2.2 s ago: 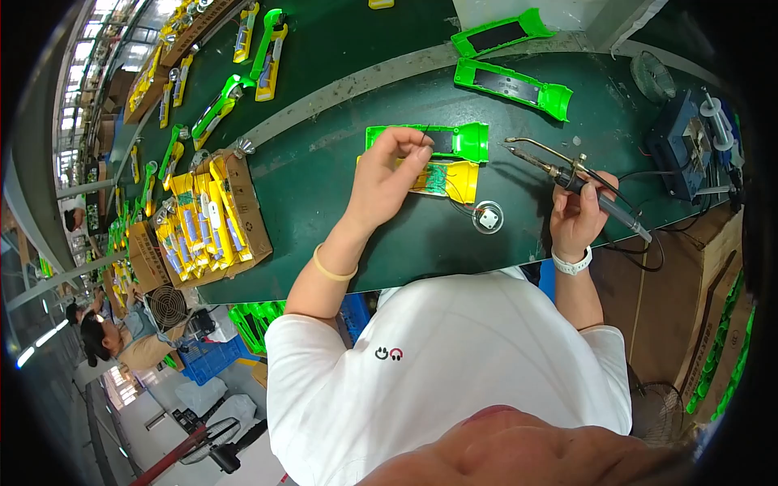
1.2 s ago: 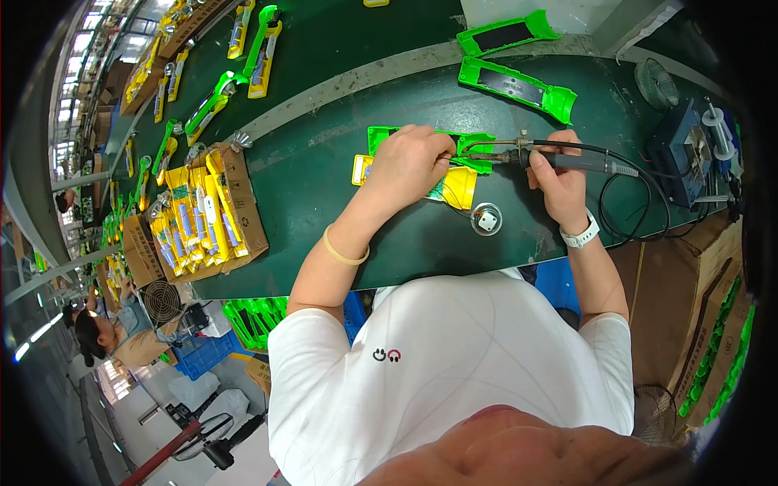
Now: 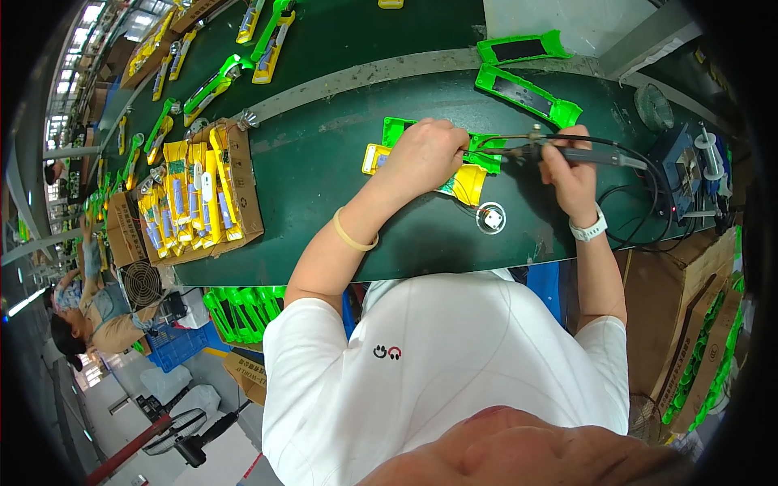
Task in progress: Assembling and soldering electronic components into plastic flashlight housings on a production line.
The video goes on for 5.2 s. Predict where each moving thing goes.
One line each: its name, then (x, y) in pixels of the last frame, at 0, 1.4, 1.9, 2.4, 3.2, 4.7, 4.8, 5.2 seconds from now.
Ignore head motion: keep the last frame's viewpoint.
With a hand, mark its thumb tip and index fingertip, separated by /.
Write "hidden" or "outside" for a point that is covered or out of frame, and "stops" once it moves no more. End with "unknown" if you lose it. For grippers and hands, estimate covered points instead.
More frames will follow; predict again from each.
soldering iron with solder feeder: (562, 153) (540, 147) (497, 150) (572, 141) (586, 137) (559, 139) (553, 141) (582, 160)
green flashlight shell with solar panel: (447, 141) (448, 143) (438, 141) (451, 148) (450, 144) (300, 45) stops
yellow flashlight shell with battery and reflector: (438, 181) (293, 65) stops
green flashlight shell with solar panel: (528, 96) (528, 96) (528, 96) (528, 96) (504, 104) (472, 125) (465, 135) (440, 132)
yellow flashlight shell with battery and reflector: (390, 4) (390, 4) (390, 4) (390, 4) (390, 4) (442, 162) (440, 174) (424, 175)
left hand: (457, 152)/(457, 148) (407, 145)/(407, 139) (406, 143)/(404, 140) (404, 143)/(403, 141) (410, 122)/(409, 109) (399, 144)/(404, 109) (403, 165)/(410, 132) (387, 197)/(378, 150)
right hand: (545, 149)/(556, 141) (517, 144)/(532, 128) (477, 150)/(492, 139) (580, 127)/(576, 130) (591, 136)/(584, 125) (563, 136)/(549, 128) (552, 138)/(534, 132) (595, 162)/(582, 148)

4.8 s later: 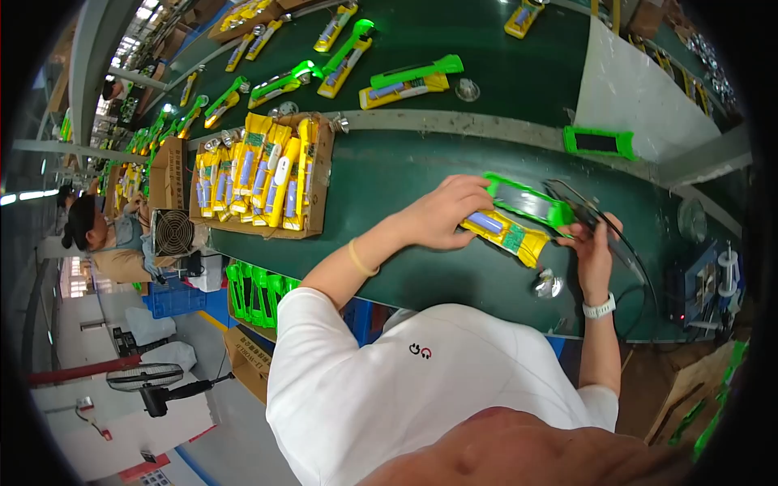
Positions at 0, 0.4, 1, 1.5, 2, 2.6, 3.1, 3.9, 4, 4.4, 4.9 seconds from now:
soldering iron with solder feeder: (602, 228) (622, 252) (599, 271) (584, 273) (581, 271) (586, 269) (591, 270) (582, 272) (581, 270) (585, 273) (600, 273)
green flashlight shell with solar panel: (529, 202) (509, 193) stops
left hand: (473, 216)/(488, 189) (450, 239)/(458, 197) (506, 228)/(509, 220) (502, 231)/(506, 225) (505, 229)/(509, 225) (506, 231)/(511, 227) (478, 240)/(472, 227) (497, 234)/(513, 233) stops
right hand: (602, 226)/(588, 216) (632, 256)/(625, 241) (601, 264)/(602, 260) (575, 266)/(589, 261) (572, 263)/(583, 260) (577, 262)/(589, 258) (584, 263)/(593, 260) (574, 264)/(586, 261) (571, 263)/(583, 259) (577, 264)/(587, 261) (597, 265)/(602, 263)

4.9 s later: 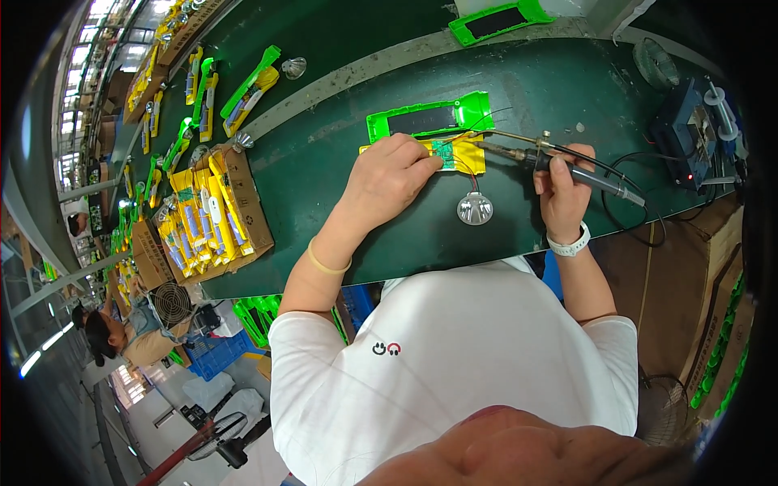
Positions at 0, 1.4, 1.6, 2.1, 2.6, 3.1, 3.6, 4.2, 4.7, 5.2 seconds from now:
soldering iron with solder feeder: (562, 168) (564, 135) (552, 141) (579, 148) (545, 123) (550, 128) (502, 136) (512, 139) (562, 38) (558, 56)
green flashlight shell with solar panel: (429, 119) (443, 126) (443, 128) (443, 129) (443, 134) (444, 138) (424, 136) (429, 138) (444, 142) (436, 138)
yellow flashlight shell with battery and reflector: (430, 154) (406, 155) (408, 157) (412, 171) stops
green flashlight shell with solar panel: (500, 22) (500, 22) (500, 22) (500, 22) (500, 22) (500, 22) (500, 22) (500, 22) (500, 22) (477, 69)
left hand: (424, 169)/(436, 163) (449, 142)/(452, 136) (452, 144)/(452, 139) (453, 141)/(451, 137) (455, 145)/(452, 140) (415, 156)/(408, 144) (396, 137)/(398, 134) (397, 136)/(399, 135) (397, 140)/(398, 134) (404, 123)/(406, 107)
right hand: (553, 160)/(561, 155) (549, 126)/(561, 119) (538, 136)/(552, 128) (562, 138)/(574, 133) (531, 118)/(539, 105) (533, 123)/(542, 110) (478, 138)/(495, 126) (497, 132)/(507, 126) (553, 28)/(541, 16) (568, 59)/(555, 36)

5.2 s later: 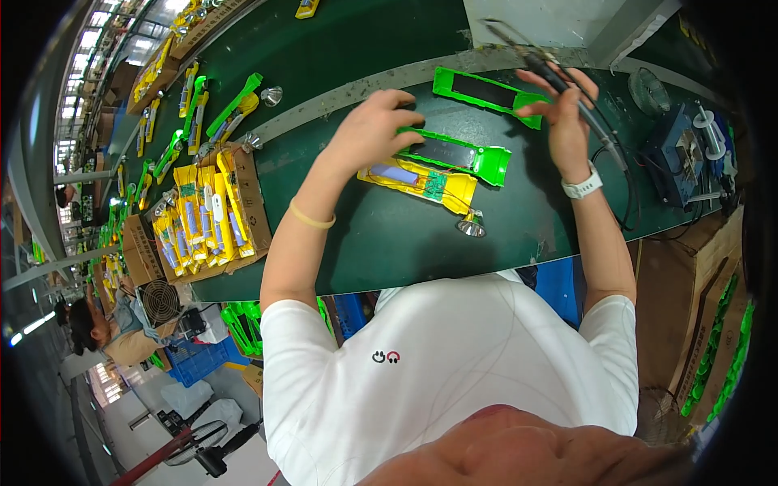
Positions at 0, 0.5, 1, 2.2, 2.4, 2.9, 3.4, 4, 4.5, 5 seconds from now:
soldering iron with solder feeder: (564, 87) (566, 108) (559, 115) (599, 121) (599, 147) (553, 183) (536, 192) (536, 187) (541, 187) (544, 188)
green flashlight shell with solar panel: (450, 153) (406, 109) (316, 25) stops
yellow flashlight shell with battery and reflector: (417, 182) (393, 129) (304, 52) stops
green flashlight shell with solar panel: (490, 94) (489, 93) (491, 73) (448, 147) (436, 142) stops
yellow flashlight shell with battery and reflector: (308, 7) (308, 7) (308, 7) (442, 182) (433, 175) stops
left hand: (416, 138)/(420, 123) (372, 140)/(361, 114) (314, 10)/(291, 11) (412, 194)/(417, 152) (405, 185)/(409, 153) (435, 185)/(435, 176) (430, 186)/(429, 178) (431, 184)/(430, 178) (420, 180)/(411, 164) (425, 190)/(433, 182)
right hand: (573, 90)/(562, 69) (574, 107)/(566, 91) (569, 118)/(558, 98) (604, 112)/(585, 102) (602, 140)/(599, 133) (550, 176)/(556, 172) (517, 190)/(531, 183) (523, 184)/(535, 177) (526, 183)/(538, 175) (532, 182)/(542, 176)

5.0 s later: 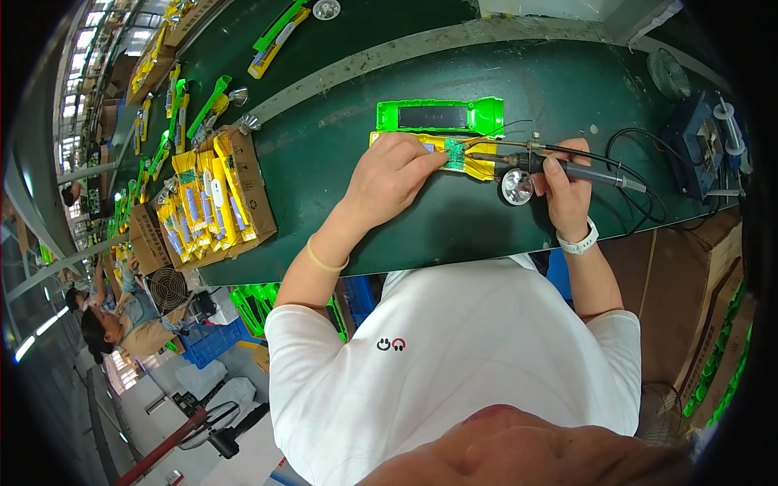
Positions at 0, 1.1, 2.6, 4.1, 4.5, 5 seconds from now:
soldering iron with solder feeder: (559, 166) (599, 157) (557, 137) (562, 122) (575, 128) (563, 153)
green flashlight shell with solar panel: (440, 117) (440, 117) (454, 122) (455, 129) stops
yellow flashlight shell with battery and reflector: (440, 153) (446, 155) (421, 153) (426, 160) stops
left hand: (430, 167)/(439, 159) (450, 153)/(448, 142) (461, 132)/(460, 129) (444, 147)/(439, 143) (463, 145)/(463, 138) (460, 142)/(460, 139)
right hand: (547, 160)/(558, 154) (603, 149)/(600, 146) (539, 137)/(552, 129) (543, 116)/(549, 104) (555, 125)/(566, 114) (542, 153)/(554, 143)

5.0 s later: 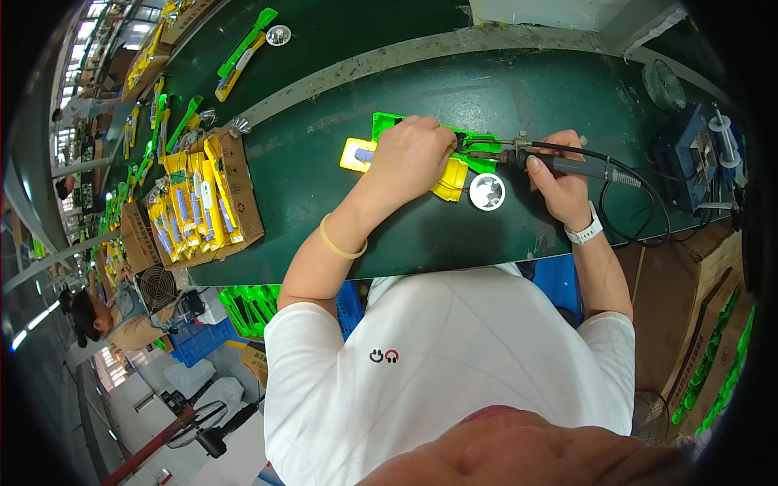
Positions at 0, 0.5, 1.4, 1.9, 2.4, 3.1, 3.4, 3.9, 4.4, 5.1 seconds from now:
soldering iron with solder feeder: (550, 162) (576, 148) (537, 133) (535, 128) (550, 133) (492, 154) (488, 148) (553, 137) (546, 140) (570, 139)
green flashlight shell with solar panel: (440, 136) (439, 131) (446, 140) (444, 139) (438, 140) (426, 137) (426, 136) (444, 143) (442, 144) (406, 106)
yellow flashlight shell with battery and reflector: (404, 168) (405, 169) (405, 169) (405, 169) (405, 169) (405, 169) (405, 169) (405, 169) (405, 169) (388, 125)
left hand: (446, 149)/(446, 146) (446, 144)/(445, 144) (446, 149)/(444, 150) (443, 147)/(437, 142) (392, 156)/(395, 149) (388, 137)/(393, 135) (387, 137)/(390, 135) (388, 135)/(388, 135) (391, 131)/(390, 132) (366, 134)/(356, 107)
right hand: (528, 162)/(541, 151) (568, 142)/(576, 134) (523, 124)/(525, 115) (521, 123)/(523, 115) (537, 126)/(544, 122) (468, 151)/(486, 146) (467, 146)/(484, 143) (541, 129)/(548, 127) (535, 131)/(542, 125) (567, 124)/(568, 119)

